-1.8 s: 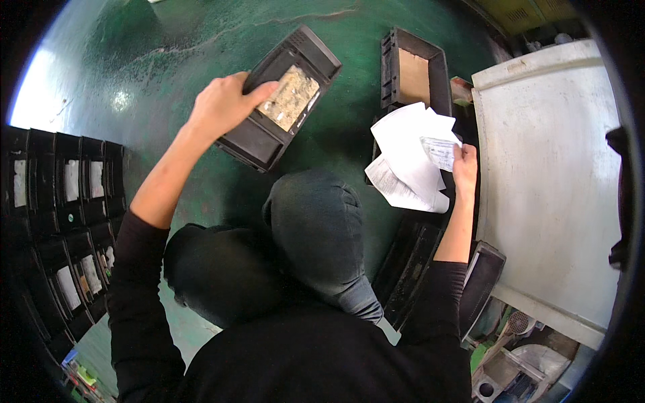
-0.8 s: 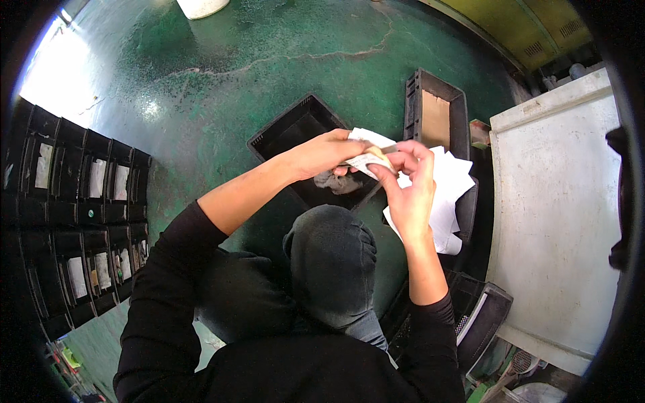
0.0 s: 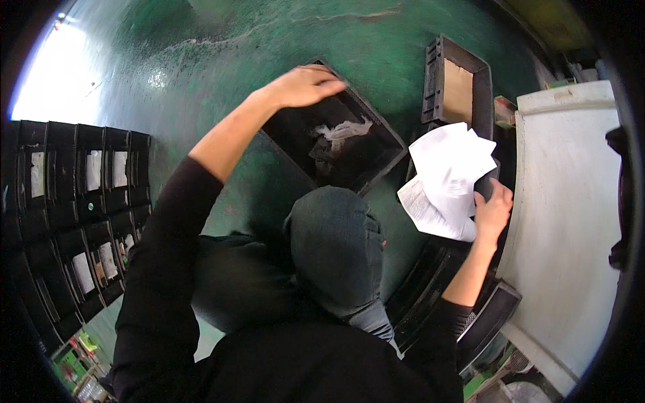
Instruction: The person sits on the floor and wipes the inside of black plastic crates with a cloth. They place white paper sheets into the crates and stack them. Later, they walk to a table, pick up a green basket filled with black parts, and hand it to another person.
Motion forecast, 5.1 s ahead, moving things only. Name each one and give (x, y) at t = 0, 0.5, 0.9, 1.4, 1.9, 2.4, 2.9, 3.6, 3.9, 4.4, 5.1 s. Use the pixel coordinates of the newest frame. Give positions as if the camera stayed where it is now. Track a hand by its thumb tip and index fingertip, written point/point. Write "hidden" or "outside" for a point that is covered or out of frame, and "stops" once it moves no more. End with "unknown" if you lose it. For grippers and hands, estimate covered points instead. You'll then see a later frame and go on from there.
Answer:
black plastic crate: (335, 131) (328, 145) (322, 139) (315, 132) (321, 133) (320, 133) (319, 131) (332, 131) (332, 130) (325, 137) (325, 137)
grey wiping cloth: (338, 141) (338, 141) (280, 107) (258, 110) (347, 143) (277, 148) (276, 143) (283, 144) (358, 104) (279, 147) hidden
left hand: (339, 91)/(336, 86) (267, 173)/(253, 170) (263, 137)/(251, 128) (261, 135)/(248, 123) (265, 131)/(252, 121) (264, 129)/(254, 120) (263, 128)/(255, 121) (270, 131)/(258, 122) (272, 127)/(260, 119) (274, 145)/(256, 123) outside
right hand: (479, 197)/(495, 181) (336, 152)/(331, 141) (296, 134)/(296, 132) (277, 134)/(276, 129) (378, 152)/(376, 151) (298, 160)/(291, 157) (291, 161)/(288, 160) (298, 156)/(294, 151) (366, 115)/(368, 113) (333, 166)/(319, 145) outside

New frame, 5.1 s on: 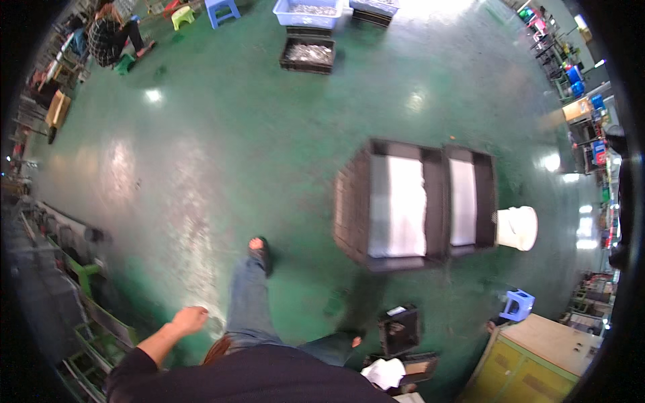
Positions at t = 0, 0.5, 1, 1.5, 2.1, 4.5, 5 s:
left hand: (206, 315)/(206, 313) (376, 35)/(393, 38) (490, 1)/(495, 4) (489, 57)/(486, 57) (554, 101)/(551, 99) (601, 182)/(600, 182) (600, 187)/(598, 187)
right hand: (353, 372)/(354, 360) (321, 153)/(325, 149) (453, 75)/(442, 77) (557, 88)/(554, 87) (562, 144)/(560, 146) (596, 211)/(596, 210) (603, 195)/(603, 195)

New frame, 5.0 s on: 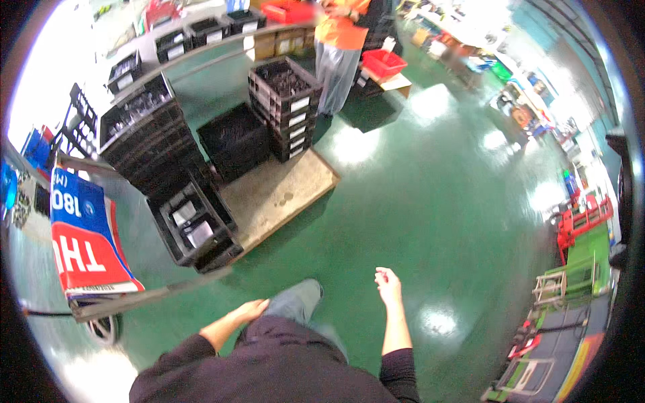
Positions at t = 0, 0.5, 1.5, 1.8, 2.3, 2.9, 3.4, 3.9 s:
left hand: (265, 305)/(261, 303) (388, 142)/(387, 147) (372, 47)/(376, 51) (385, 54)/(387, 57) (440, 81)/(440, 84) (512, 81)/(512, 82) (512, 79)/(512, 80) (508, 72)/(508, 73)
right hand: (378, 279)/(379, 274) (439, 209)/(440, 212) (413, 101)/(411, 103) (420, 106)/(419, 107) (464, 98)/(464, 100) (511, 101)/(511, 100) (516, 84)/(517, 84) (514, 70)/(514, 70)

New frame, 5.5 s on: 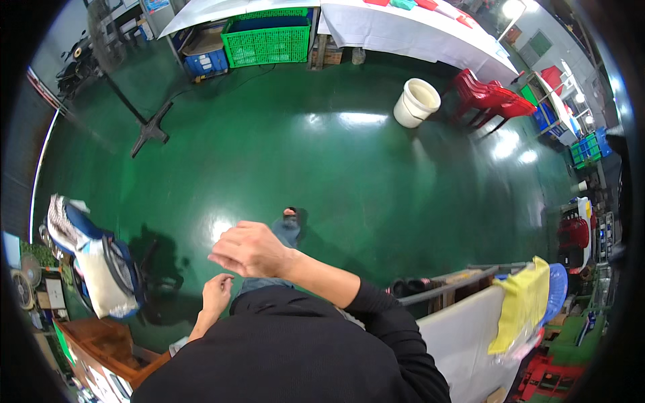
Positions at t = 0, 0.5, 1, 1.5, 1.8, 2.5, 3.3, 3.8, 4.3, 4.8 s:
left hand: (232, 282)/(234, 279) (381, 19)/(386, 15) (320, 6)/(321, 7) outside outside outside outside outside outside outside
right hand: (237, 260)/(242, 257) (403, 95)/(401, 99) (360, 14)/(362, 17) (370, 17)/(373, 23) (372, 14)/(374, 20) outside outside outside outside outside

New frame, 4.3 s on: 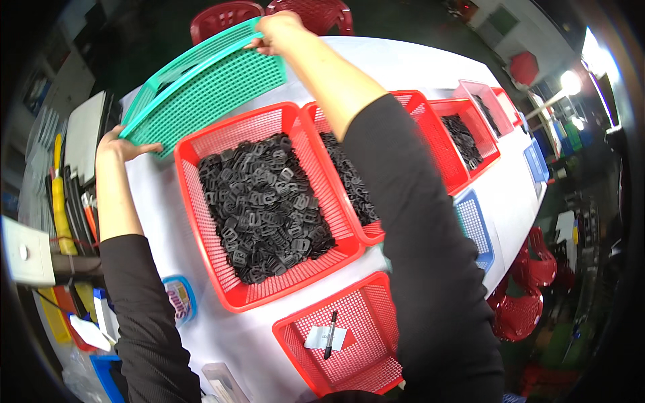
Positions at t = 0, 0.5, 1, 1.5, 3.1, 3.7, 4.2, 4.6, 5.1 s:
green basket of black parts: (202, 86) (207, 88) (200, 82) (197, 94) outside outside hidden outside outside
left hand: (126, 120)/(146, 135) (138, 109)/(154, 128) (139, 121)/(153, 136) (119, 155)/(137, 154) outside (444, 399)/(440, 398) outside (302, 342)/(310, 340) (266, 354)/(293, 340)
right hand: (255, 29)/(252, 35) (277, 37)/(282, 46) (273, 37)/(277, 41) (368, 68)/(362, 60) unknown

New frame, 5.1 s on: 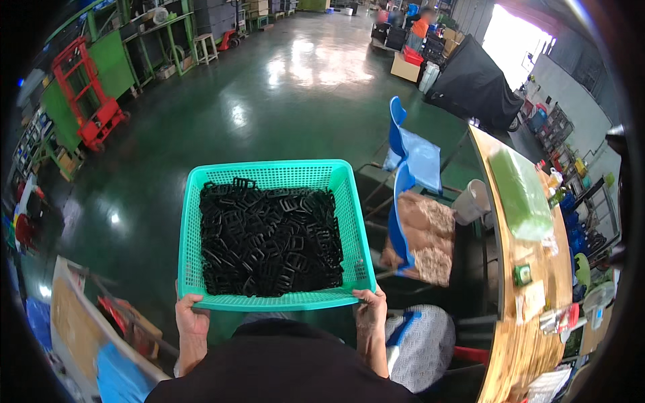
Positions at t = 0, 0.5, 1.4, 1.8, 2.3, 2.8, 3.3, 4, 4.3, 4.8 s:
green basket of black parts: (272, 237) (285, 228) (285, 241) (283, 238) (309, 204) (231, 307) (241, 315) (293, 267) (307, 224) (267, 292)
left hand: (195, 296)/(189, 274) (193, 291)/(189, 266) (196, 283)/(198, 263) (200, 264)/(201, 240) (226, 224)/(227, 196) (176, 294)/(177, 270) (194, 299)/(192, 283) (254, 278)/(246, 266) (287, 254)/(273, 236) (256, 305)/(251, 286)
right hand: (358, 302)/(361, 275) (368, 308)/(374, 283) (372, 310)/(377, 302) (363, 324)/(372, 311) (373, 304)/(383, 293) (307, 383)/(323, 372) (329, 366)/(341, 356) (372, 261)/(375, 252) (363, 267)/(376, 246) (267, 397)/(269, 397)

